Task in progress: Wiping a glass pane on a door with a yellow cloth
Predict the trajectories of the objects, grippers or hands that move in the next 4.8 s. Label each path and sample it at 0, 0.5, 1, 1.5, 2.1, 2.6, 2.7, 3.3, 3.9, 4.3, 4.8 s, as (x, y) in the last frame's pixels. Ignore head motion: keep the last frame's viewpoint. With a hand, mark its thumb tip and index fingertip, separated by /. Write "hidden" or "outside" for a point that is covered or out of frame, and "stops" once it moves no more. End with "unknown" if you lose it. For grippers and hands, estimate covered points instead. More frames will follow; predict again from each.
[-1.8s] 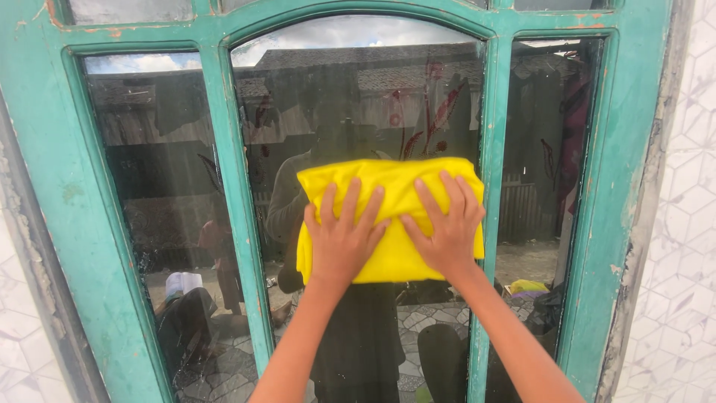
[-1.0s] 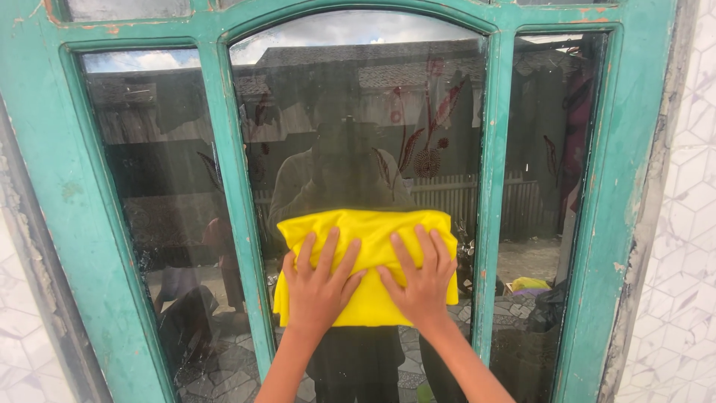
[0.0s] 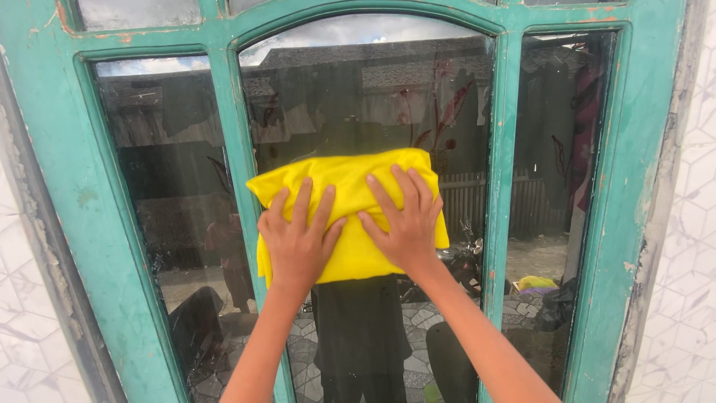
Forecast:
yellow cloth: (349, 216) (355, 274) (357, 181) (383, 250) (390, 247) (401, 188) (401, 188) (404, 238) (411, 173) (401, 249) (370, 182)
left hand: (343, 214)/(334, 186) (349, 274)/(338, 250) (353, 176)/(343, 141) (382, 255)/(370, 221) (391, 252)/(382, 220) (400, 185)/(392, 150) (400, 187)/(390, 151) (399, 241)/(392, 211) (406, 173)/(394, 141) (398, 250)/(389, 221) (366, 180)/(356, 150)
right hand: (360, 213)/(366, 178) (370, 269)/(376, 243) (371, 175)/(379, 138) (394, 249)/(402, 217) (404, 246)/(411, 212) (418, 182)/(426, 145) (416, 179)/(426, 144) (410, 245)/(424, 208) (423, 174)/(430, 136) (413, 250)/(420, 219) (383, 181)/(391, 145)

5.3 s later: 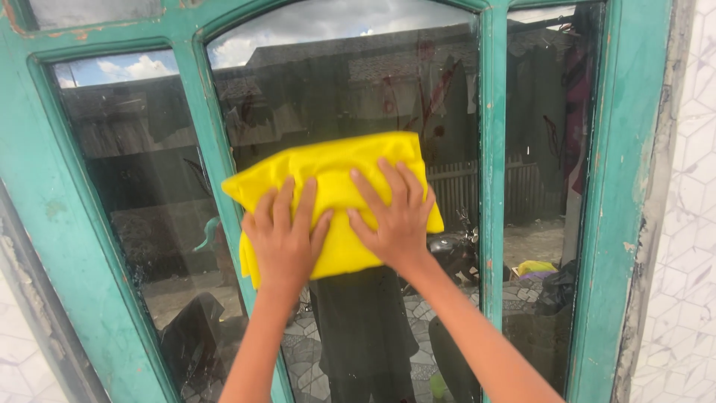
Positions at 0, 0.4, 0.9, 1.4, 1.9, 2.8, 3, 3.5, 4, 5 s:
yellow cloth: (336, 207) (343, 259) (335, 164) (367, 249) (375, 190) (406, 250) (404, 202) (406, 213) (405, 214) (394, 227)
left hand: (330, 208)/(315, 180) (337, 263)/(320, 240) (329, 163)/(310, 132) (361, 253)/(349, 224) (371, 193)/(354, 160) (403, 251)/(393, 220) (401, 199)/(389, 167) (402, 213)/(391, 181) (400, 215)/(386, 183) (389, 227)/(379, 195)
right hand: (348, 207)/(348, 172) (356, 260)/(362, 230) (351, 163)/(349, 125) (384, 250)/(383, 219) (393, 188)/(392, 151) (423, 246)/(424, 215) (422, 197)/(427, 160) (425, 212)/(429, 175) (421, 210)/(424, 173) (413, 222)/(415, 188)

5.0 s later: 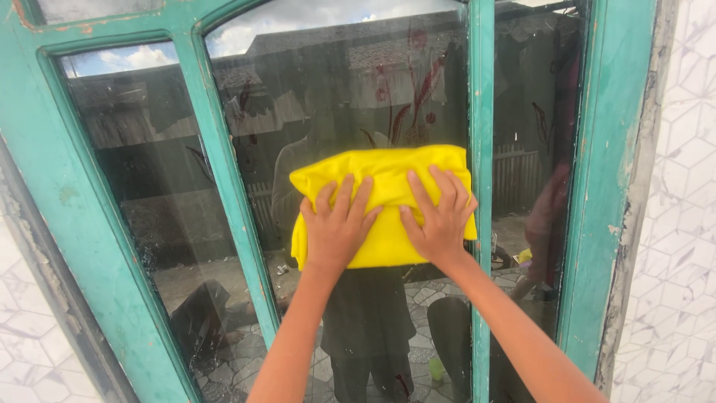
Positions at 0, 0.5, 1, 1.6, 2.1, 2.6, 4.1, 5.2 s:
yellow cloth: (383, 208) (369, 138) (355, 255) (330, 171) (336, 250) (322, 189) (373, 237) (393, 257)
left hand: (379, 208)/(368, 179) (363, 136)/(347, 103) (351, 254)/(340, 226) (324, 170)/(306, 138) (328, 252)/(313, 228) (315, 188)/(297, 159) (367, 238)/(357, 211) (389, 258)/(381, 229)
right hand: (400, 203)/(402, 171) (387, 131)/(387, 96) (373, 254)/(372, 226) (348, 166)/(345, 131) (353, 249)/(346, 222) (340, 181)/(337, 149) (392, 235)/(393, 204) (413, 256)/(416, 225)

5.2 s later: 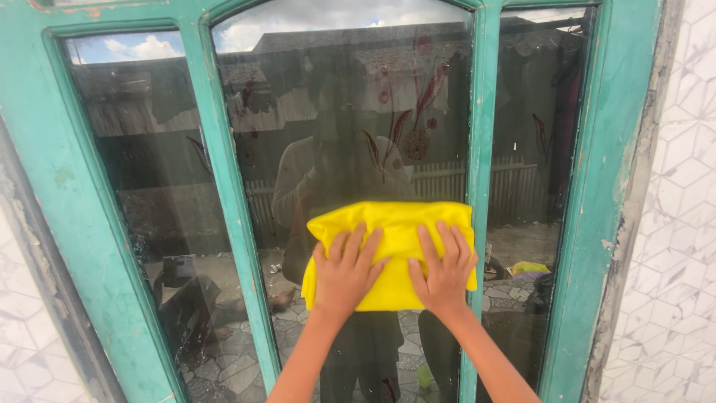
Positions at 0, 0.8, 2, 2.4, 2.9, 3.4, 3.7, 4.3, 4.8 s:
yellow cloth: (390, 256) (360, 207) (333, 247) (333, 246) (334, 224) (347, 271) (354, 198) (370, 265) (374, 262)
left hand: (386, 257)/(380, 228) (351, 207)/(339, 175) (320, 250)/(307, 221) (322, 246)/(310, 216) (321, 225)/(305, 194) (334, 273)/(322, 246) (341, 197)/(329, 164) (360, 266)/(354, 237) (365, 262)/(358, 234)
right hand: (410, 257)/(414, 226) (379, 202)/(378, 168) (347, 243)/(342, 214) (348, 240)/(346, 211) (349, 218)/(344, 186) (362, 269)/(367, 242) (370, 192)/(371, 157) (388, 264)/(390, 236) (391, 258)/(394, 231)

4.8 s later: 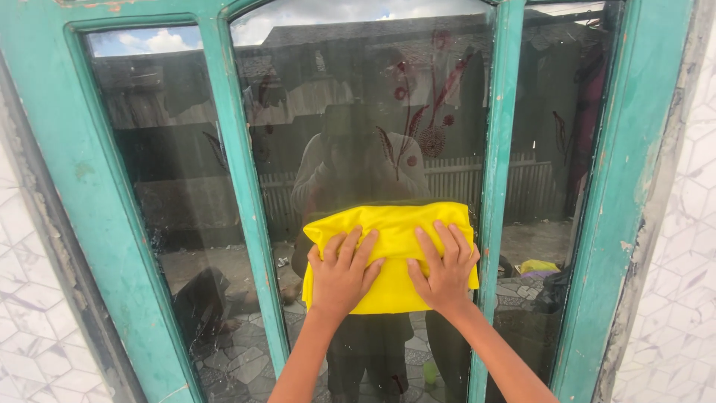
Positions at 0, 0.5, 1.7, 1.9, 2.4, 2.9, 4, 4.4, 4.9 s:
yellow cloth: (390, 259) (410, 178) (397, 165) (394, 216) (373, 245) (348, 175) (355, 188) (376, 258) (397, 168)
left hand: (381, 258)/(375, 231) (403, 173)/(392, 141) (389, 161)/(379, 127) (384, 214)/(374, 184) (361, 243)/(353, 213) (334, 172)/(321, 138) (339, 187)/(329, 155) (365, 256)/(357, 227) (385, 162)/(373, 130)
right hand: (408, 256)/(412, 229) (430, 173)/(435, 138) (420, 158)/(423, 121) (413, 212)/(415, 179) (390, 240)/(392, 210) (366, 168)/(365, 133) (372, 181)/(371, 149) (393, 253)/(395, 225) (415, 159)/(418, 125)

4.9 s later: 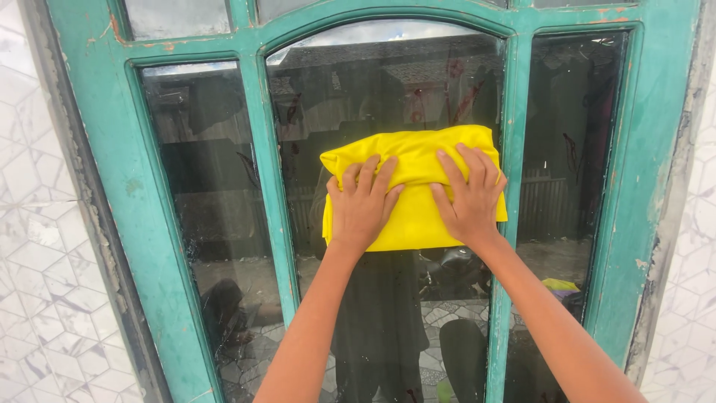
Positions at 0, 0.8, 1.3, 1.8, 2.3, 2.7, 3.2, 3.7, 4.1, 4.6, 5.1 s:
yellow cloth: (414, 189) (399, 188) (373, 243) (368, 193) (371, 246) (368, 179) (378, 244) (386, 181) (423, 237) (424, 184) (424, 232)
left hand: (403, 183)/(393, 155) (390, 181)/(383, 151) (363, 240)/(353, 212) (354, 187)/(345, 156) (358, 245)/(350, 219) (356, 174)/(346, 144) (366, 241)/(358, 213) (372, 177)/(361, 149) (413, 236)/(406, 209) (412, 177)/(406, 148) (413, 230)/(408, 203)
right hand: (431, 181)/(433, 151) (420, 177)/(423, 150) (389, 238)/(389, 210) (384, 182)/(384, 154) (385, 240)/(384, 214) (385, 168)/(386, 137) (395, 239)/(396, 212) (402, 172)/(404, 142) (443, 234)/(444, 207) (443, 172)/(448, 143) (443, 227)/(444, 200)

